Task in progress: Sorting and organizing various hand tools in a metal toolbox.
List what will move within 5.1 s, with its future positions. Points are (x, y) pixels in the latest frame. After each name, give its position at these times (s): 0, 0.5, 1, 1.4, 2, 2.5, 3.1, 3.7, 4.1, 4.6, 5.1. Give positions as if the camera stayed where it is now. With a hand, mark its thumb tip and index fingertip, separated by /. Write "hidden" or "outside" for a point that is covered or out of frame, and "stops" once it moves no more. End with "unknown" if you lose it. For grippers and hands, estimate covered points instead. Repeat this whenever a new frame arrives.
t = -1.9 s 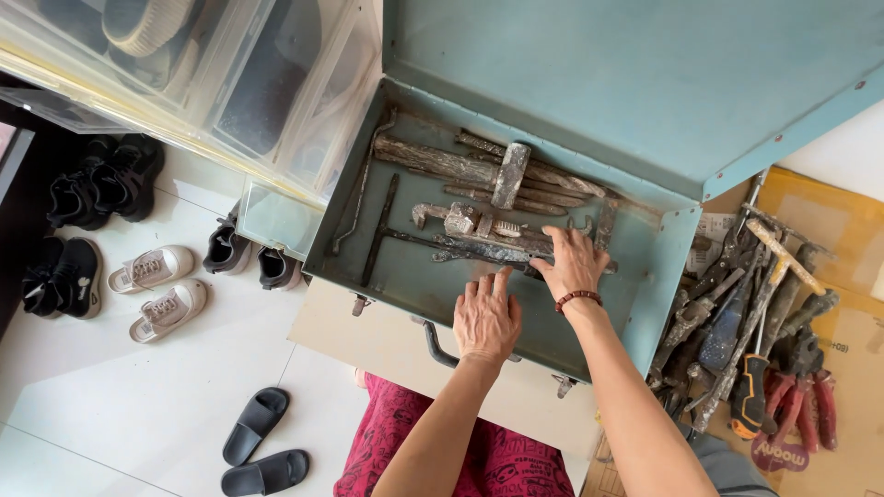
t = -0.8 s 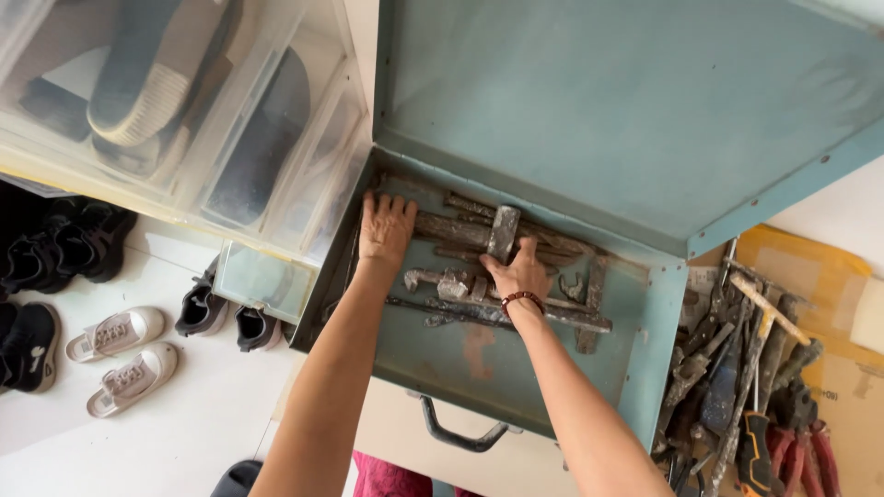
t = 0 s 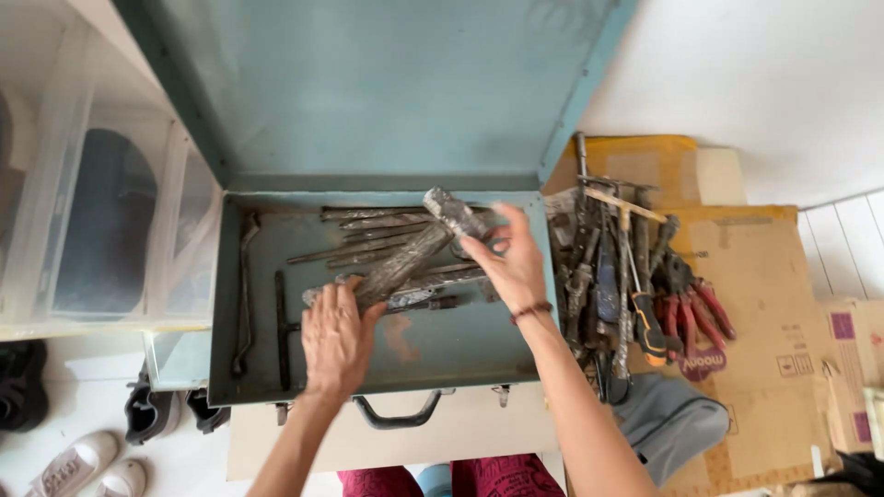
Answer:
short sledgehammer with wooden handle: (407, 258) (611, 280) (657, 265) (640, 257) (627, 280) stops
large pipe wrench: (442, 275) (442, 275) (442, 275) (442, 275) (442, 275) (442, 275) (442, 275) (342, 278) (353, 274) (374, 272) (508, 292)
left hand: (382, 302)/(350, 282) (569, 339)/(556, 316) (528, 331)/(521, 289) (500, 321)/(496, 280) (353, 325)/(336, 303) (339, 330)/(327, 308) (304, 289)/(291, 280) (311, 281)/(296, 280) (313, 280)/(304, 278) (317, 272)/(309, 270) (449, 223)/(429, 206)
right hand: (462, 247)/(492, 213) (590, 298)/(579, 281) (641, 277)/(660, 281) (617, 269)/(653, 265) (433, 304)/(444, 287) (384, 297)/(386, 263) (431, 284)/(426, 254) (442, 272)/(437, 258) (450, 265)/(438, 249) (455, 278)/(454, 263) (525, 370)/(536, 355)

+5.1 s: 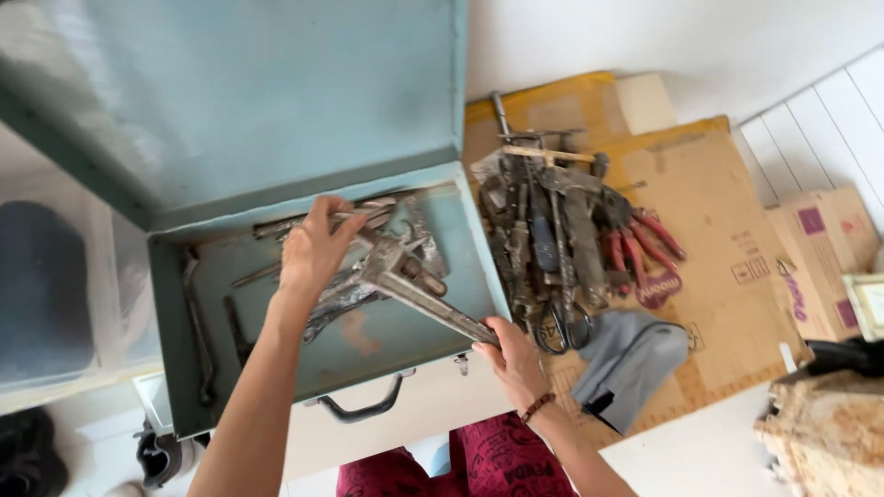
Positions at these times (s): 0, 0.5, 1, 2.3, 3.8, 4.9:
large pipe wrench: (407, 280) (635, 255) (643, 251) (628, 227) stops
long narrow metal file: hidden (351, 281) (351, 281) (351, 281) (378, 249) (555, 393)
left hand: (362, 218)/(341, 206) (546, 271)/(538, 240) (510, 297)/(507, 271) (280, 353)/(269, 339) (280, 348)/(272, 344) (378, 348)/(367, 330)
right hand: (479, 341)/(488, 323) (611, 341)/(617, 338) (641, 307)/(651, 310) (416, 304)/(411, 292) (398, 290)/(409, 281) (561, 376)/(557, 379)

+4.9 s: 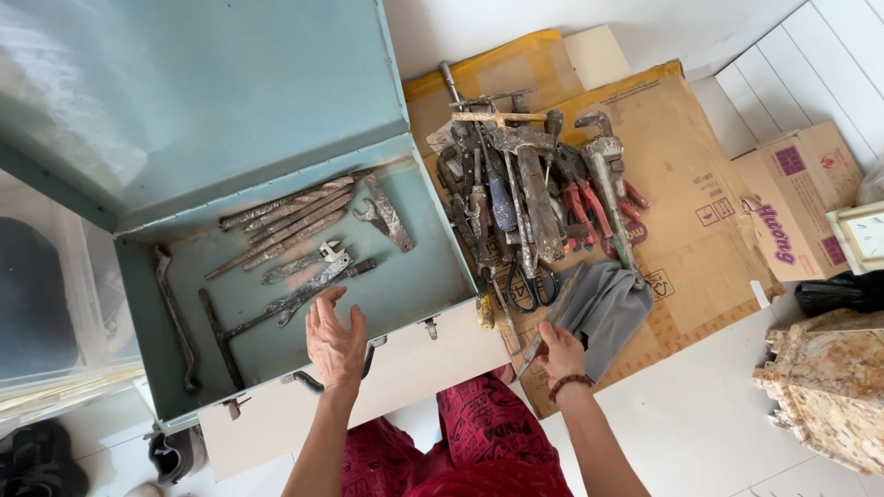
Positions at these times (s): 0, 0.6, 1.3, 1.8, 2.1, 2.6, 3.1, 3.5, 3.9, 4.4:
long narrow metal file: (541, 341) (525, 283) (509, 282) stops
black T-handle socket wrench: (260, 319) (260, 319) (260, 319) (260, 319) (260, 319) (252, 327) (252, 288) (408, 208) (496, 144) (502, 144)
left hand: (355, 309)/(341, 293) (345, 317)/(334, 298) (290, 333)/(276, 317) (273, 342)/(263, 336) (272, 342)/(263, 339) (278, 339)/(274, 331) (290, 334)/(267, 297) (346, 307)/(344, 259) (321, 328)/(314, 285) (291, 333)/(281, 296)
right hand: (543, 322)/(541, 326) (521, 298)/(524, 293) (447, 295)/(450, 280) (334, 289)/(333, 276) (328, 291)/(318, 278) (319, 285)/(310, 281) (347, 294)/(342, 282) (471, 303)/(482, 289) (512, 225)/(527, 219) (509, 220)/(532, 196)

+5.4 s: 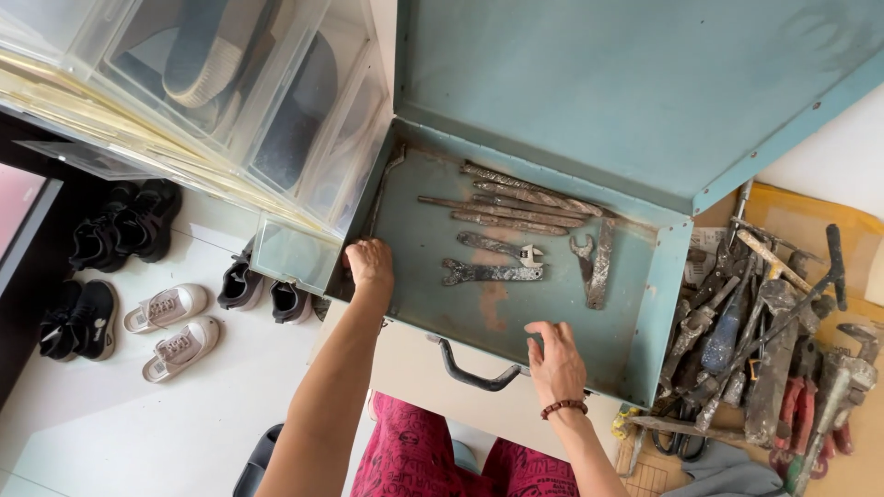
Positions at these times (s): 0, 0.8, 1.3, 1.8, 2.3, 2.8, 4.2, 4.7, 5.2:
long offset ring spanner: (378, 204) (504, 242) (825, 354) (821, 346) (830, 364) (828, 364) hidden (829, 332) (829, 332)
paint-speckled flat pin spanner: (493, 273) (493, 273) (493, 273) (493, 273) (493, 273) (493, 273) (478, 275) (502, 261) (754, 344)
left hand: (377, 262)/(372, 248) (489, 317)/(488, 324) (702, 402)/(701, 389) (579, 347)/(592, 341) (556, 335)/(571, 324) (505, 319)/(517, 303) (458, 297)/(456, 288) (464, 295)/(458, 289) (489, 304)/(482, 284)
right hand: (533, 339)/(535, 327) (533, 294)/(529, 291) (775, 380)/(778, 377) (792, 361)/(802, 370) (804, 394)/(818, 399) (793, 391)/(799, 378) (501, 283)/(499, 264) (518, 282)/(527, 270) (716, 361)/(755, 361)

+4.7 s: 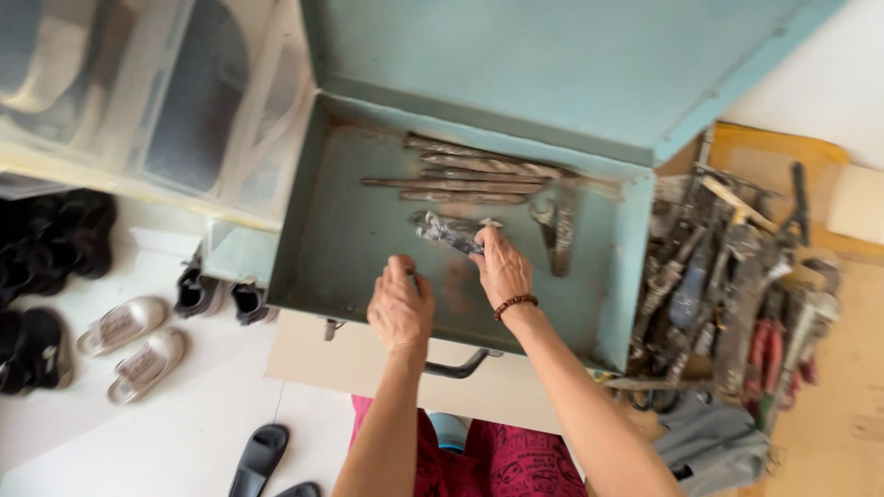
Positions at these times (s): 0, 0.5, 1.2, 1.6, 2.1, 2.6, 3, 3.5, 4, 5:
paint-speckled flat pin spanner: (453, 236) (705, 293) (695, 269) (685, 287) stops
flat rusty metal blade: (564, 229) (564, 229) (564, 229) (564, 229) (567, 220) (639, 256) (703, 289) (703, 267) stops
left hand: (418, 275)/(410, 269) (445, 281)/(436, 261) (458, 281)/(446, 262) stops
right hand: (475, 255)/(482, 242) (674, 314)/(712, 310) (684, 289)/(713, 280) (562, 243)/(587, 236) (554, 253)/(581, 242) (630, 281)/(632, 280) (703, 311)/(710, 309) (648, 270)/(658, 260) (549, 245)/(571, 238) (556, 246)/(572, 238)

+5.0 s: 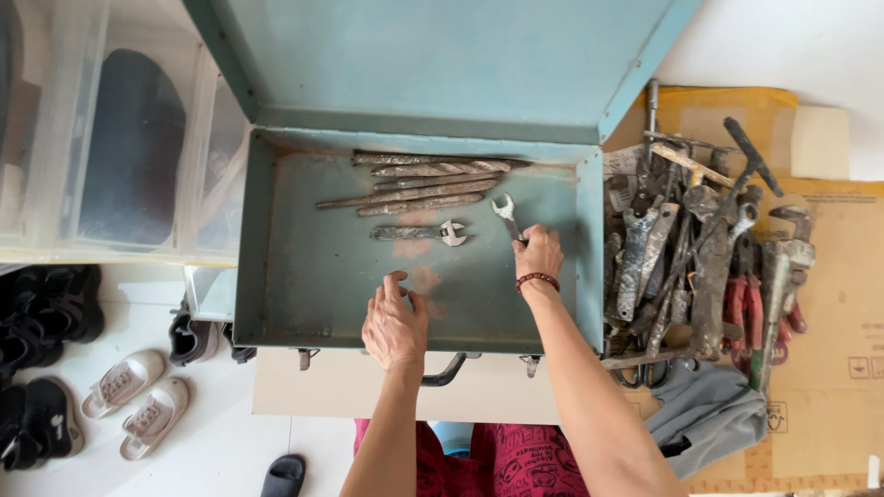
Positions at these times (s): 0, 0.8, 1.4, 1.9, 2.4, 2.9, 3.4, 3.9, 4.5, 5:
small open-end wrench: (512, 224) (658, 261) (631, 272) stops
small adjustable wrench: (420, 232) (420, 232) (420, 232) (414, 235) (478, 248) (763, 295) (721, 274) (723, 289) stops
left hand: (410, 294)/(400, 280) (417, 295)/(405, 280) (408, 295)/(398, 279) (405, 300)/(392, 259) (408, 296)/(397, 259) (417, 295)/(406, 263) (428, 295)/(426, 264) (405, 294)/(402, 264) stops
right hand: (517, 242)/(531, 232) (651, 275)/(665, 275) (506, 251)/(518, 240) (449, 248)/(444, 219) (504, 277)/(515, 251) (737, 334)/(765, 335) (712, 301)/(731, 305) (544, 258)/(556, 246) (432, 214)/(435, 197) (442, 209)/(439, 199)

